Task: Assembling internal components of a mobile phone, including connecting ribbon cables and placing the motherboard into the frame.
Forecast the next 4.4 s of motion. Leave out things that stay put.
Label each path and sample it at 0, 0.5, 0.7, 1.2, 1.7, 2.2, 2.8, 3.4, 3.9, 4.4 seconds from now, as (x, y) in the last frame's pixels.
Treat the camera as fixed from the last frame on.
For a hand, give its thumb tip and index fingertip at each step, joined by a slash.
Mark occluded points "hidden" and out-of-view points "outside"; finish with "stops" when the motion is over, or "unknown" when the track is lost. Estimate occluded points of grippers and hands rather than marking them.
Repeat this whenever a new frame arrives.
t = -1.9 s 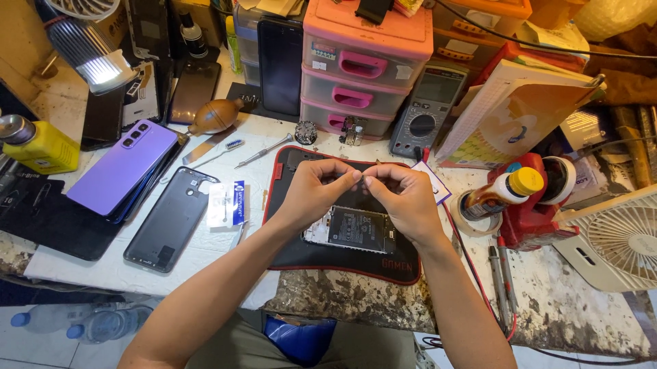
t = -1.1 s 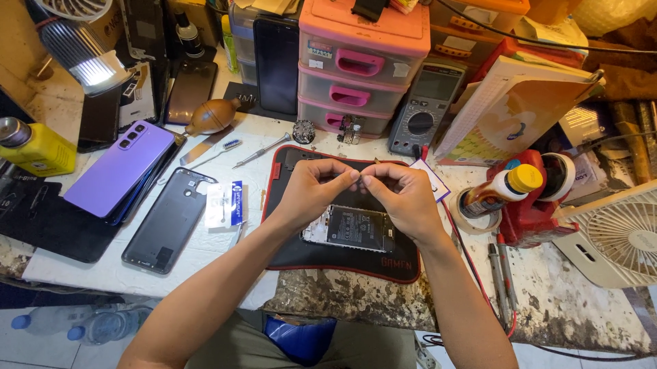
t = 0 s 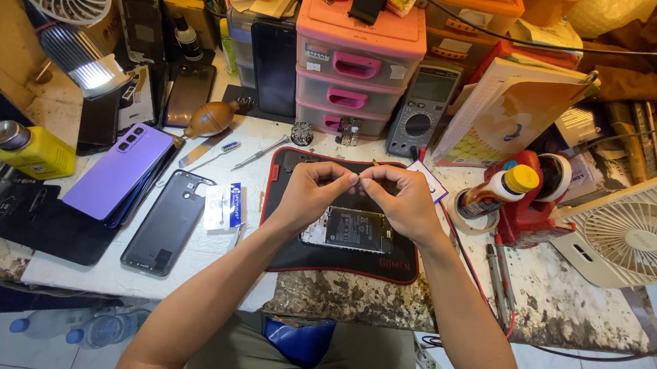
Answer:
left hand: (359, 176)/(360, 180) (358, 176)/(360, 180) (358, 176)/(360, 180) (356, 177)/(358, 181) (354, 176)/(357, 181) (356, 174)/(358, 181) (355, 172)/(356, 181) (355, 172)/(356, 181) (353, 168)/(359, 167) (348, 165)/(348, 159)
right hand: (359, 181)/(354, 180) (359, 181)/(353, 180) (358, 181)/(353, 181) (360, 182)/(353, 182) (359, 180)/(353, 180) (357, 177)/(351, 178) (356, 177)/(352, 176) (355, 178)/(352, 176) (369, 175)/(365, 172) (367, 175)/(364, 165)

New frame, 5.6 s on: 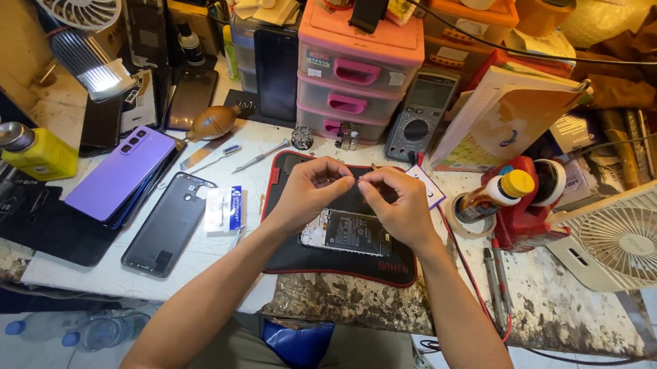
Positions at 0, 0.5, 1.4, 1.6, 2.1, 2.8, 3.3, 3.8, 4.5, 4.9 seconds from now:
left hand: (352, 181)/(350, 175) (358, 179)/(361, 175) (351, 174)/(354, 177) (351, 176)/(356, 180) (352, 176)/(355, 179) (352, 178)/(356, 180) (354, 179)/(356, 175) (355, 181)/(362, 177) (354, 176)/(363, 177) (347, 176)/(355, 175)

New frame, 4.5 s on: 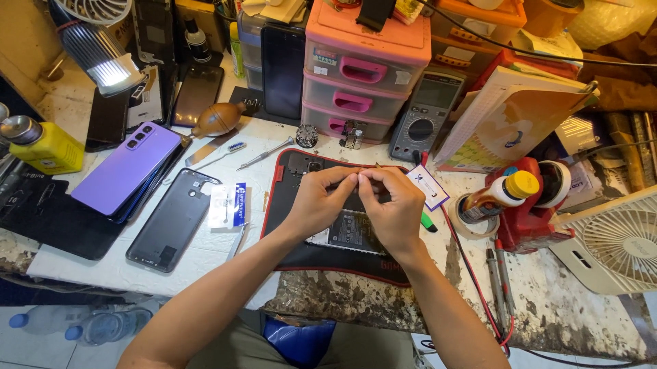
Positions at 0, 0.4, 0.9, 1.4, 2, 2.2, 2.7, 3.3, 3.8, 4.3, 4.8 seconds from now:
opened phone frame with battery: (348, 232) (348, 232) (348, 232) (348, 232) (348, 232) (348, 232) (341, 232) (369, 183) (369, 197) (369, 202) (364, 194)
small ribbon flex cable: (357, 173) (356, 175) (353, 172) (332, 155) (326, 145) (327, 145) (326, 146) (339, 158) (352, 171) (355, 180) (353, 180)
left hand: (359, 174)/(368, 175) (352, 174)/(361, 173) (350, 172)/(353, 165) (328, 153)/(329, 149) (324, 148)/(323, 143) (325, 148)/(324, 144) (326, 150)/(325, 142) (337, 159)/(336, 149) (350, 169)/(351, 165) (352, 181)/(357, 177) (351, 181)/(353, 177)
right hand: (362, 176)/(361, 174) (360, 175)/(358, 176) (358, 177)/(354, 179) (408, 172)/(411, 172) (467, 177)/(463, 179) (455, 174)/(455, 174) (338, 265)/(339, 202) (354, 176)/(372, 155) (365, 190)/(352, 171) (367, 204)/(355, 164) (358, 202)/(371, 153)

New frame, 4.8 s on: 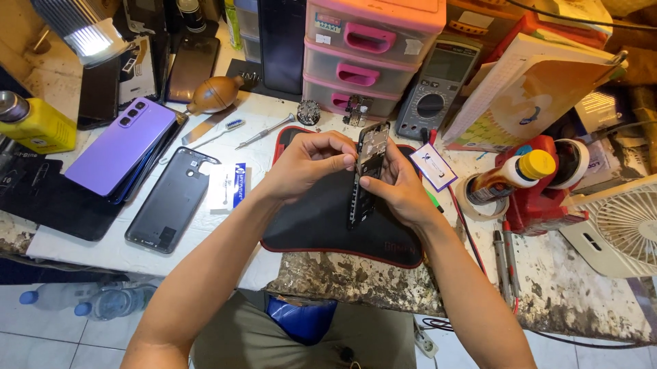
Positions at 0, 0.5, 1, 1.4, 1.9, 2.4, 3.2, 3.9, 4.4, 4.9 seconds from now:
left hand: (355, 160)/(356, 156) (356, 163)/(356, 158) (355, 163)/(356, 154) (357, 163)/(358, 154) (358, 165)/(361, 154) (358, 161)/(361, 134) (361, 167)/(361, 126) (356, 168)/(364, 131) (357, 170)/(359, 129) (360, 179)/(362, 126)
right hand: (361, 182)/(376, 130) (358, 193)/(382, 127) (356, 190)/(378, 125) (358, 189)/(380, 125) (357, 182)/(375, 127) (354, 178)/(370, 126) (353, 185)/(369, 129) (350, 196)/(358, 134) (355, 191)/(359, 132) (359, 189)/(364, 129)

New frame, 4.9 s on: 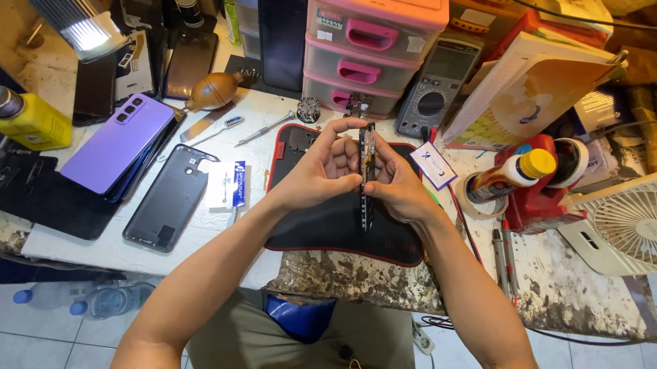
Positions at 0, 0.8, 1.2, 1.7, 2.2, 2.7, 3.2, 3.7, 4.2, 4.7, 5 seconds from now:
opened phone frame with battery: (368, 174) (378, 170) (381, 171) (385, 170) (385, 167) (382, 168) (376, 169) (386, 174) (385, 174) (388, 172) (389, 171)
left hand: (361, 178)/(364, 124) (355, 156)/(362, 142) (354, 159)/(360, 157) (358, 157)/(364, 149) (360, 162)/(361, 149) (360, 159)/(361, 149) (357, 160)/(360, 154) (362, 164)/(362, 157) stops
right hand: (360, 188)/(365, 127) (361, 175)/(410, 119) (361, 183)/(413, 118) (365, 178)/(419, 124) (364, 177)/(412, 129) (360, 178)/(401, 135) (356, 180)/(391, 142) (373, 164)/(403, 123) (369, 163)/(399, 121) (373, 159)/(402, 121) (374, 158)/(404, 120)

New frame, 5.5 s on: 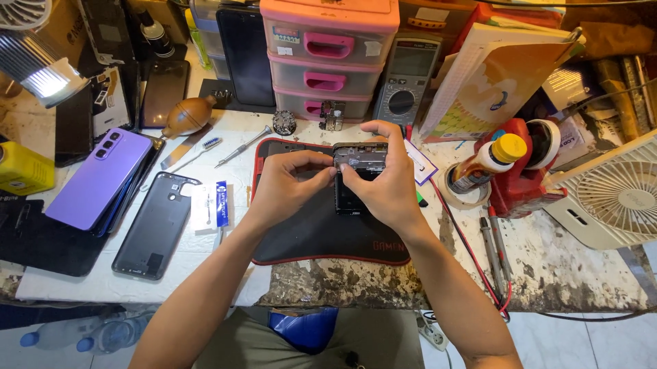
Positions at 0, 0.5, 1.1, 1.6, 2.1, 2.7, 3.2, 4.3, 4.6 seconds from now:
opened phone frame with battery: (358, 174) (358, 175) (358, 175) (357, 175) (362, 179) (357, 184) (356, 183) (357, 184) (350, 187)
right hand: (345, 164)/(366, 124) (346, 165)/(366, 124) (345, 166)/(368, 124) (341, 164)/(362, 128) (346, 164)/(371, 130) (343, 169)/(364, 134) (343, 169)/(365, 134) (344, 172)/(364, 137) (341, 172)/(357, 139)

